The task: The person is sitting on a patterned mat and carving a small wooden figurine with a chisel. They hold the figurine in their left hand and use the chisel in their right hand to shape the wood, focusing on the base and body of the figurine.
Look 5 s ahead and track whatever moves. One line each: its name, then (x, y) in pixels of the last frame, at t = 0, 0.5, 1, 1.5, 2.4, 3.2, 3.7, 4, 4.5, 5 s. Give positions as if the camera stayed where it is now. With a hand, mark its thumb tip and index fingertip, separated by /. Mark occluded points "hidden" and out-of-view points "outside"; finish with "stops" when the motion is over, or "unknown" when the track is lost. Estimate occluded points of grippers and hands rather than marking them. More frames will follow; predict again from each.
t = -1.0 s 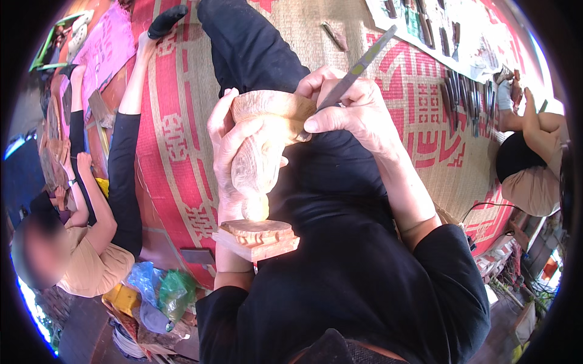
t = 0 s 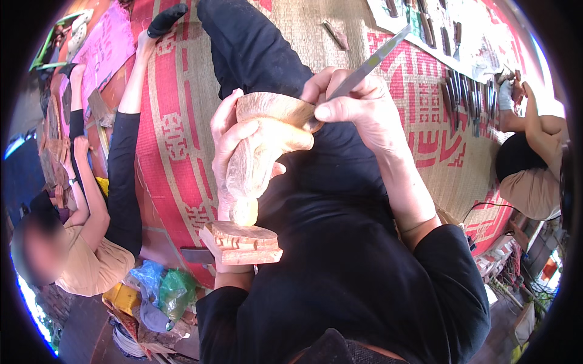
carved wooden figurine: (253, 169) (259, 170) (265, 171) (268, 169) (264, 168) (261, 168) (255, 170) (253, 171) (254, 170) (247, 166)
flat steel chisel: (359, 74) (358, 68) (350, 70) (349, 71) (353, 69) (348, 72) (355, 76) (353, 85) (347, 81) (357, 74)
left hand: (296, 169)/(255, 114) (301, 167)/(263, 118) (306, 166)/(272, 119) (309, 170)/(277, 120) (305, 172)/(272, 117) (297, 160)/(274, 122) (301, 170)/(270, 124) (300, 174)/(268, 124) (300, 171)/(264, 122) (289, 171)/(253, 115)
right hand: (318, 113)/(322, 109) (315, 112)/(314, 106) (310, 111)/(309, 103) (315, 112)/(318, 105) (316, 110)/(323, 110) (315, 107)/(311, 104) (318, 114)/(321, 112) (320, 121)/(316, 115) (315, 112)/(326, 114) (316, 111)/(316, 107)

